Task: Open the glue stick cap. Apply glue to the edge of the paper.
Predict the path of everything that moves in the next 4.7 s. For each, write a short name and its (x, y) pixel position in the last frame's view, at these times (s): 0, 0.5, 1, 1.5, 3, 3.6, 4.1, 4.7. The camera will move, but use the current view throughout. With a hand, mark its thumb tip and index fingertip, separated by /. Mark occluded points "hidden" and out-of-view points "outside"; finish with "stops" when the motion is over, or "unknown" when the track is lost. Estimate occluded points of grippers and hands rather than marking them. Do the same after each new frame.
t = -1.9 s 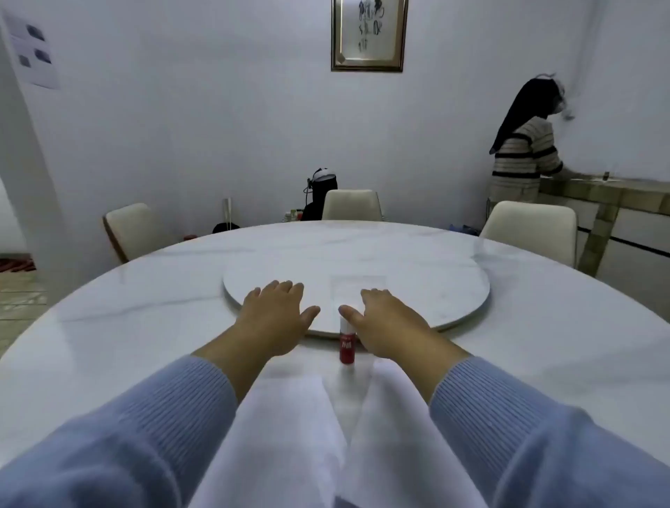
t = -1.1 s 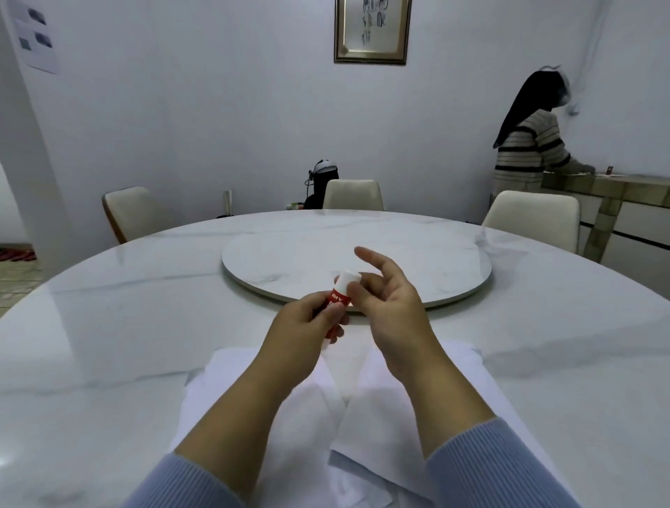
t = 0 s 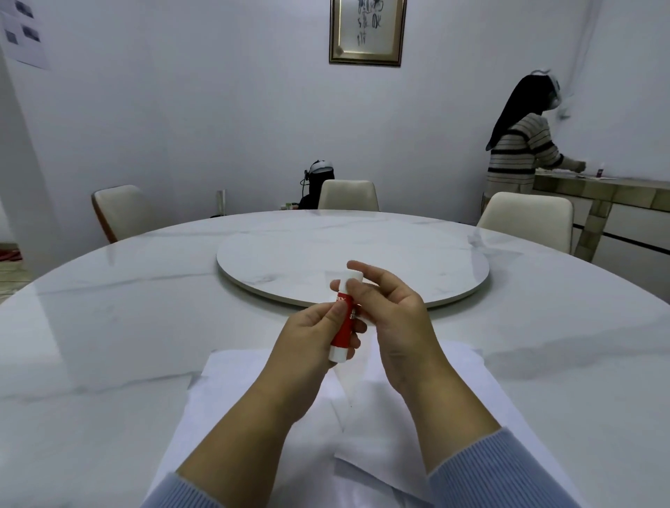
red glue stick: (342, 323) (300, 301) (306, 301) (328, 298) (332, 292) (334, 295) (402, 336) (357, 309)
white glue stick cap: (351, 281) (352, 306) (353, 325) stops
left hand: (343, 296)/(368, 311) (294, 284)/(311, 283) (302, 287)/(307, 286) (326, 288)/(329, 286) (332, 286)/(335, 282) (336, 290)/(334, 281) (302, 334)/(304, 338) (302, 376)/(300, 339)
right hand: (349, 278)/(346, 263) (352, 285)/(360, 273) (360, 304)/(354, 293) (346, 314)/(317, 335) (347, 307)/(327, 355) (359, 299)/(329, 337) (428, 335)/(405, 352) (371, 286)/(366, 311)

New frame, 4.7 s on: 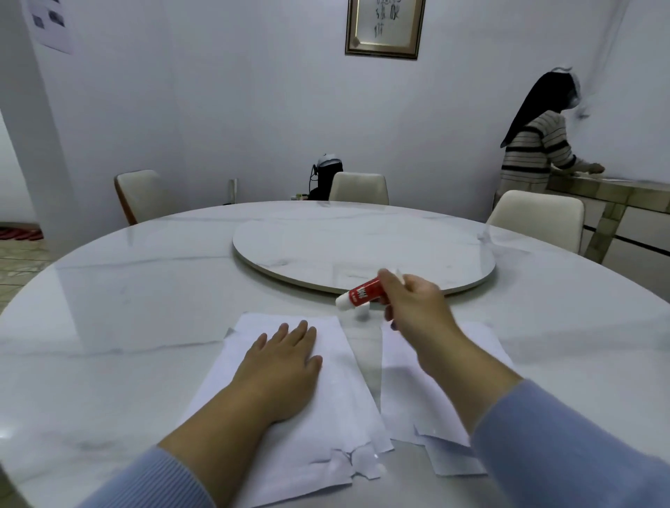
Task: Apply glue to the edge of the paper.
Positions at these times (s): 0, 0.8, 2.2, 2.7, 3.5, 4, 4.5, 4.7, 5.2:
red glue stick: (368, 291) (358, 390) (421, 306) (381, 329) (370, 332) (381, 380) (397, 316) (387, 322) (380, 318)
white paper sheet with torn edge: (288, 393) (288, 393) (272, 391) (276, 386) (274, 390) (274, 390) (288, 392) (298, 394) (296, 403)
white paper sheet: hidden hidden (306, 455) (295, 454) (373, 440) stops
left hand: (315, 350)/(313, 318) (310, 346)/(309, 317) (314, 375)/(322, 337) (323, 382)/(321, 335) (344, 381)/(344, 336) (342, 382)/(345, 339) (335, 385)/(321, 336) (338, 396)/(332, 343) (326, 381)/(312, 334)
right hand: (382, 270)/(376, 292) (345, 349)/(365, 369) (448, 287)/(428, 302) (406, 315)/(383, 330) (375, 317)/(371, 328) (376, 323)/(382, 353) (419, 303)/(395, 317) (411, 307)/(386, 321) (407, 301)/(382, 313)

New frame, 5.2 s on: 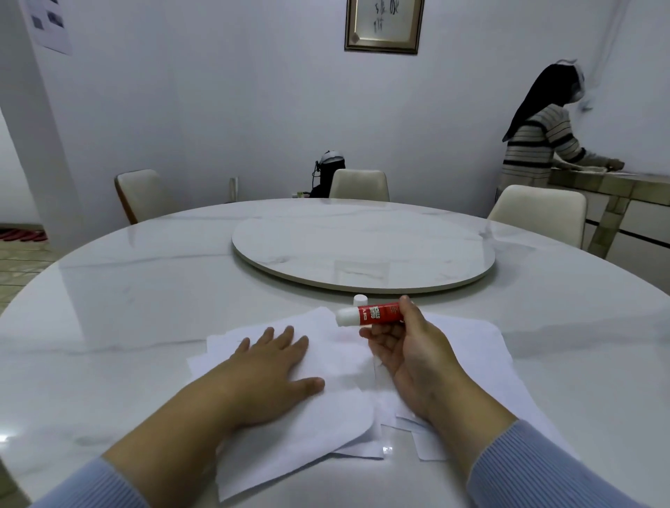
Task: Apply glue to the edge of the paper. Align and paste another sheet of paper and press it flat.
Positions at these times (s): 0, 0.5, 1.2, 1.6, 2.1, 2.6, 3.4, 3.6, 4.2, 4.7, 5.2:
red glue stick: (375, 314) (309, 305) (364, 318) (372, 318) (353, 300) (330, 320) (377, 246) (334, 261) (333, 276) stops
white paper sheet with torn edge: (291, 400) (280, 395) (269, 405) (256, 382) (246, 385) (242, 385) (261, 383) stops
white paper sheet: (469, 377) (469, 377) (469, 377) (469, 377) (469, 377) (469, 377) (469, 377) (469, 377) (457, 374) (503, 393) (376, 222)
left hand: (321, 377)/(308, 331) (301, 356)/(303, 322) (308, 380)/(320, 334) (288, 394)/(314, 347) (320, 372)/(318, 329) (320, 372)/(310, 325) (329, 371)/(333, 331) (330, 373)/(339, 334) (328, 373)/(343, 336) (337, 365)/(346, 332) (284, 313)/(320, 269)
right hand: (402, 297)/(377, 310) (312, 301)/(314, 307) (393, 306)/(365, 320) (399, 310)/(371, 322) (371, 285)/(365, 299) (334, 311)/(341, 318) (375, 270)/(384, 250) (337, 281)/(343, 263) (421, 334)/(424, 295) (498, 381)/(494, 337) (422, 268)/(406, 254)

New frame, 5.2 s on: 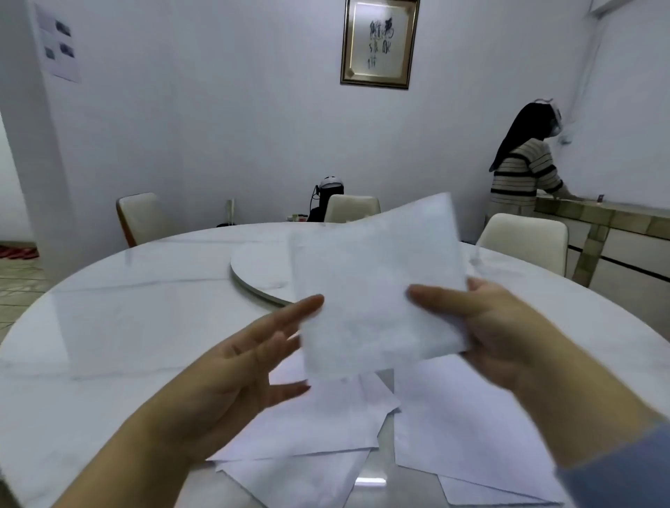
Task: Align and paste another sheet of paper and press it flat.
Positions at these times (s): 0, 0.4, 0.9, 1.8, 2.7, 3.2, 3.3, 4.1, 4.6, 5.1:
white paper sheet with torn edge: (304, 424) (304, 424) (304, 424) hidden hidden hidden hidden hidden hidden (294, 362)
white paper sheet: (377, 291) (301, 356) (281, 392) (278, 400) (276, 400) (283, 404) (282, 405) (280, 405) (283, 400) (294, 355)
left hand: (294, 346)/(322, 303) (241, 384)/(258, 352) (216, 419)/(231, 391) (203, 438)/(229, 392) (202, 438)/(228, 388) (273, 369)/(270, 335) (272, 378)/(268, 344) (260, 383)/(236, 344) (258, 382)/(235, 343) (196, 335)/(194, 321)
right hand: (413, 303)/(398, 288) (347, 366)/(373, 288) (333, 405)/(329, 370) (328, 418)/(331, 381) (329, 403)/(334, 366) (312, 369)/(313, 339) (309, 377)/(316, 345) (303, 383)/(331, 342) (319, 373)/(338, 316) (358, 323)/(355, 318)

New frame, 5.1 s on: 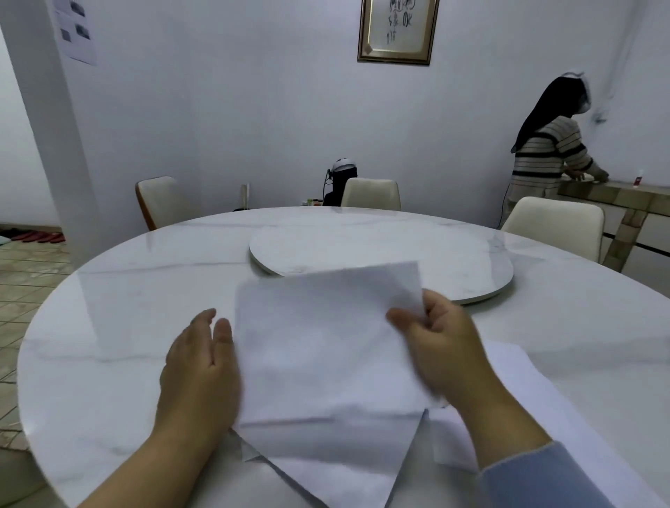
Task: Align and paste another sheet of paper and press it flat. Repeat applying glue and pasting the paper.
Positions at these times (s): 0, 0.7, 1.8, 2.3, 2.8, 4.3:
red glue stick: (359, 293) (359, 293) (355, 258) (333, 302) (332, 331) (368, 330)
white paper sheet with torn edge: (330, 351) (456, 265) (433, 294) stops
white paper sheet: (330, 344) (456, 262) (433, 292) stops
white paper sheet: (335, 461) (325, 405) (299, 414) (300, 420) (300, 422) (270, 405)
left hand: (220, 319)/(216, 304) (290, 374)/(320, 356) (304, 376)/(311, 346) (311, 355)/(305, 324) (309, 356)/(305, 325) (344, 391)/(339, 342)
right hand: (389, 309)/(387, 304) (468, 284)/(475, 275) (351, 263)/(353, 267) (325, 308)/(332, 298) (325, 337)/(330, 324) (356, 332)/(357, 333)

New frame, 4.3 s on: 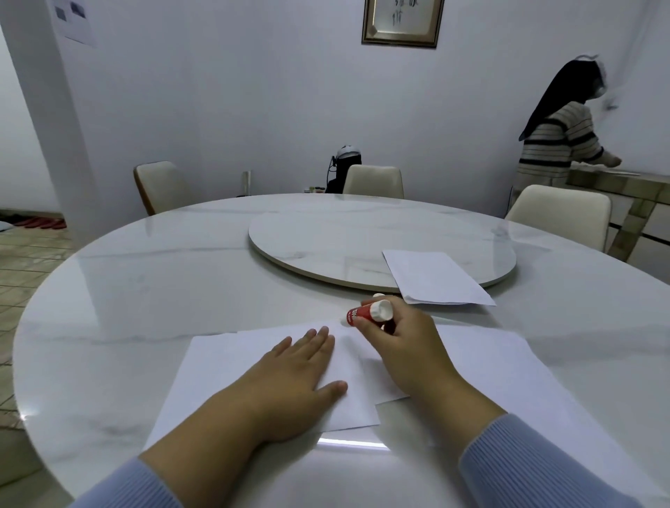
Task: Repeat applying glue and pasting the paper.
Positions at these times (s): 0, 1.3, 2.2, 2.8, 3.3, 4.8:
red glue stick: (366, 313) (386, 313) (382, 372) (391, 318) (364, 325) (344, 283)
white paper sheet: (267, 385) (302, 411) (307, 416) (279, 417) (279, 394) (288, 402)
left hand: (342, 374)/(338, 326) (332, 359)/(309, 319) (311, 353)/(306, 318) (327, 401)/(349, 352) (339, 384)/(337, 333) (344, 388)/(347, 332)
right hand: (355, 315)/(356, 316) (387, 301)/(378, 303) (377, 371)/(379, 375) (397, 305)/(392, 318) (354, 327)/(352, 321) (422, 297)/(434, 284)

